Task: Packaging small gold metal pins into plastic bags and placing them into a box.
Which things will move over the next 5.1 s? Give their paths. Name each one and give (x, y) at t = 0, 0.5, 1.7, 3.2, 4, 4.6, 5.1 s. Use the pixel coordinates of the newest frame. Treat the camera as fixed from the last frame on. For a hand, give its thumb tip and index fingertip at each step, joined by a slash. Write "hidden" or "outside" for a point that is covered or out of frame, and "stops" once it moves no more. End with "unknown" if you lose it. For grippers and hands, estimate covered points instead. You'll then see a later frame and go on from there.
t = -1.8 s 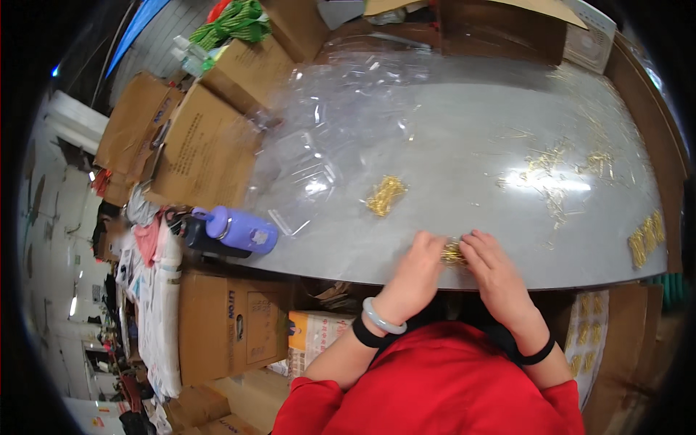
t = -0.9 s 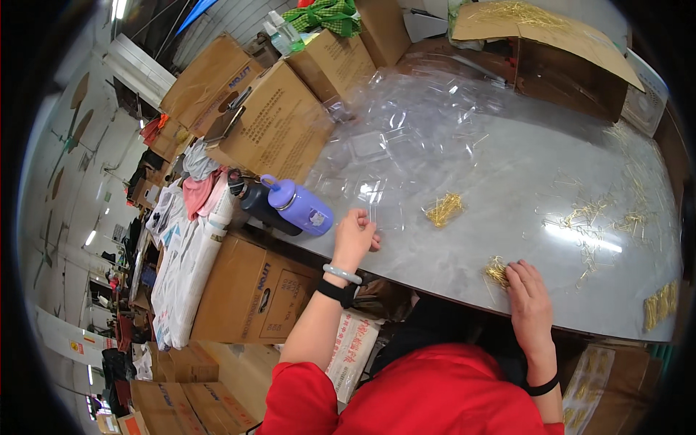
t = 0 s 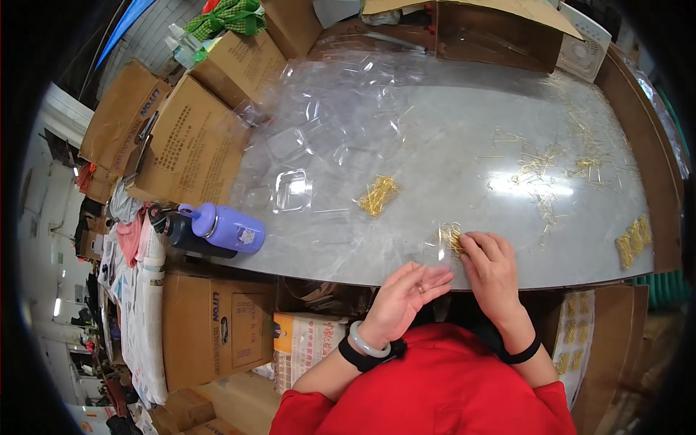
clear plastic pin tray: (428, 252) (409, 312) (434, 328) (482, 261) (476, 254) stops
bunch of gold pins: (452, 239) (443, 241) (423, 311) (492, 255) (484, 246) stops
left hand: (417, 267)/(428, 276) (392, 314)/(384, 311) (412, 305)/(431, 294) (461, 285)/(460, 249) (463, 281)/(458, 245) (459, 279)/(454, 251) (456, 275)/(450, 254)
right hand: (468, 258)/(466, 237) (462, 266)/(462, 241) (453, 319)/(439, 307) (489, 271)/(492, 268) (483, 267)/(487, 260) (478, 264)/(481, 253) (476, 264)/(479, 258)

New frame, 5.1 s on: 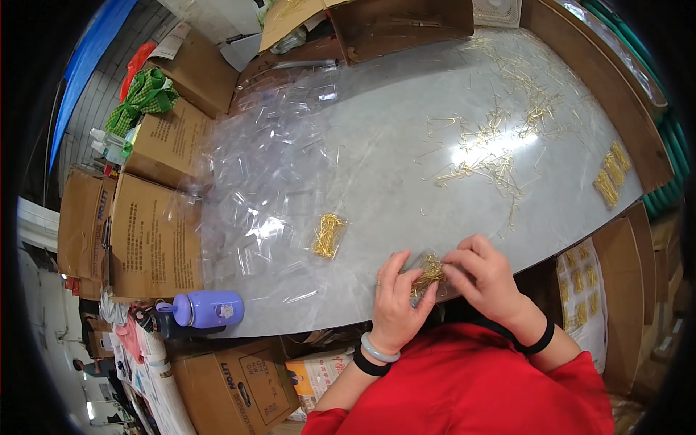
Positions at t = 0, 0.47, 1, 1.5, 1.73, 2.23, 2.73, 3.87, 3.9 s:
clear plastic pin tray: (430, 275) (422, 278) (420, 283) (401, 294) (391, 290) (382, 270) (354, 259) stops
bunch of gold pins: (430, 273) (422, 276) (420, 282) (399, 294) (389, 290) (384, 270) (354, 259) stops
bunch of gold pins: (490, 165) (490, 165) (490, 165) (490, 165) (490, 165) (490, 165) (463, 198) (445, 232) (445, 232)
left hand: (432, 285)/(417, 268) (428, 281)/(415, 265) (420, 281)/(416, 260) (347, 310)/(363, 248) (417, 296)/(393, 251) (399, 283)/(385, 251) (424, 297)/(428, 273) (423, 276)/(414, 253) (425, 275)/(417, 253)
right hand: (446, 271)/(447, 265) (447, 291)/(449, 282) (441, 293)/(440, 258) (431, 294)/(414, 270) (427, 294)/(416, 262) (478, 228)/(481, 178) (467, 240)/(456, 202) (483, 262)/(489, 236) (484, 261)/(488, 237)

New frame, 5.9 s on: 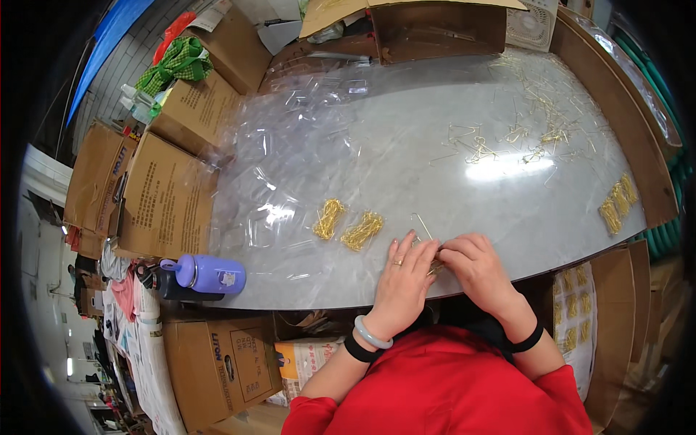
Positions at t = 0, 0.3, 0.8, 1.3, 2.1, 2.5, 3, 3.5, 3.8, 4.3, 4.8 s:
bunch of gold pins: (436, 259) (428, 262) (449, 261) (450, 258) (437, 265) (418, 272) (417, 271) (432, 262) (437, 264) (451, 259) (452, 257)
left hand: (431, 278)/(431, 237) (423, 275)/(416, 228) (442, 280)/(439, 243) (440, 277)/(436, 240) (426, 282)/(423, 232) (425, 287)/(404, 234) (416, 283)/(406, 247) (423, 279)/(412, 240) (435, 278)/(433, 242) (439, 278)/(440, 251) (436, 276)/(439, 242)
right hand: (450, 267)/(442, 251) (429, 271)/(421, 236) (455, 276)/(455, 245) (476, 274)/(473, 259) (433, 288)/(433, 239) (432, 281)/(423, 250) (433, 286)/(420, 265) (449, 271)/(446, 245) (457, 269)/(443, 253) (450, 272)/(456, 233) (463, 271)/(463, 237)

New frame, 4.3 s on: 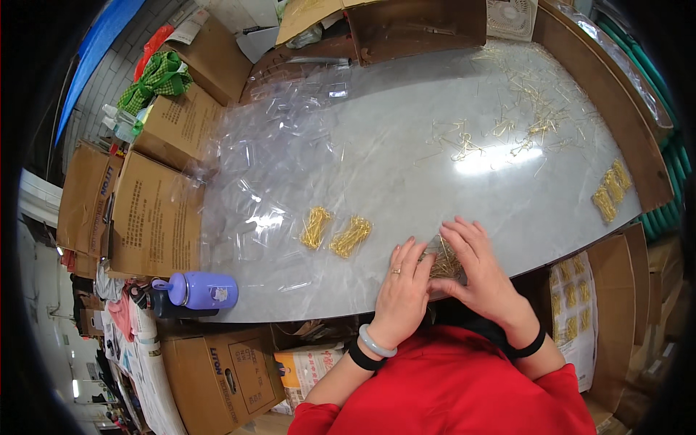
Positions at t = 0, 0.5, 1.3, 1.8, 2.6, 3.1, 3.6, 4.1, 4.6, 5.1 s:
clear plastic pin tray: (350, 236) (350, 236) (350, 236) (350, 236) (351, 235) (407, 338) (411, 328) (416, 284) (415, 275) (433, 268)
bunch of gold pins: (350, 236) (350, 236) (350, 236) (350, 236) (351, 235) (405, 340) hidden hidden hidden hidden
bunch of gold pins: (442, 261) (442, 259) (424, 268) (413, 273) (425, 265) (426, 265) (410, 323) hidden hidden hidden
left hand: (432, 280)/(430, 252) (428, 278)/(429, 244) (421, 277)/(413, 237) (405, 290)/(390, 275) (338, 252)/(345, 255) (381, 349)/(386, 351) (402, 331)/(406, 334) (401, 290)/(399, 278) (408, 295)/(398, 269) (431, 285)/(421, 251)
right hand: (442, 273)/(445, 235) (456, 272)/(454, 237) (437, 278)/(425, 252) (443, 279)/(425, 260) (448, 267)/(438, 254) (452, 268)/(439, 255) (438, 326)/(420, 315) (436, 282)/(423, 267) (436, 275)/(426, 257) (458, 279)/(456, 255)

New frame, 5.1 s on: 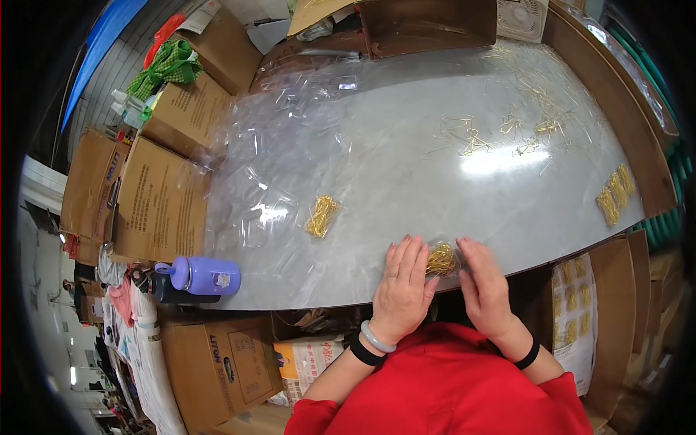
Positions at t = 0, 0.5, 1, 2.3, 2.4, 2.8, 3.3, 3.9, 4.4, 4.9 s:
clear plastic pin tray: (437, 260) (434, 259) (427, 268) (436, 266) (437, 266) (428, 271) (437, 258) (437, 269) (550, 227) (589, 214)
left hand: (434, 278)/(425, 244) (431, 277)/(421, 246) (430, 290)/(403, 243) (424, 279)/(427, 253) (422, 278)/(426, 253) (423, 287)/(413, 241) (430, 280)/(421, 239) (430, 284)/(430, 248) (409, 278)/(399, 245) (407, 277)/(400, 248)
right hand: (461, 273)/(460, 249) (457, 258)/(455, 240) (427, 271)/(430, 242) (435, 278)/(440, 261) (438, 283)/(444, 253) (442, 282)/(426, 255) (446, 281)/(447, 236) (441, 284)/(432, 248) (551, 253)/(564, 224) (587, 232)/(600, 214)

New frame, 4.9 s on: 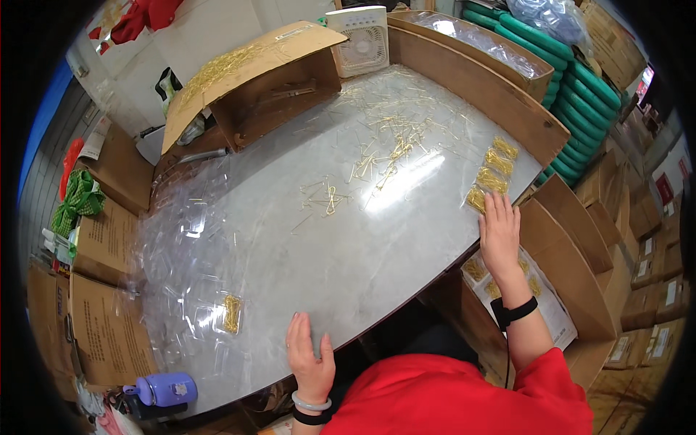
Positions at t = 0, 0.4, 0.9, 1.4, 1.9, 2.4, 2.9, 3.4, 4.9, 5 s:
clear plastic pin tray: (481, 200) (482, 202) (475, 203) (482, 212) (539, 315) (502, 357) (496, 358) stops
clear plastic pin tray: (492, 181) (492, 181) (487, 180) (495, 187) (554, 293) (516, 339) (512, 340) stops
left hand: (323, 337)/(304, 316) (326, 337)/(308, 315) (323, 338)/(309, 318) (320, 337)/(309, 318) (306, 334)/(297, 316) (299, 334)/(290, 316) stops
right hand: (483, 218)/(488, 195) (516, 201)/(518, 197) (498, 193)/(497, 203) (503, 203)/(504, 209) (556, 308)/(556, 314) (517, 353)/(516, 358) (514, 353)/(511, 358) (504, 364)/(503, 367) (522, 335)/(521, 331) (521, 336)/(520, 332)

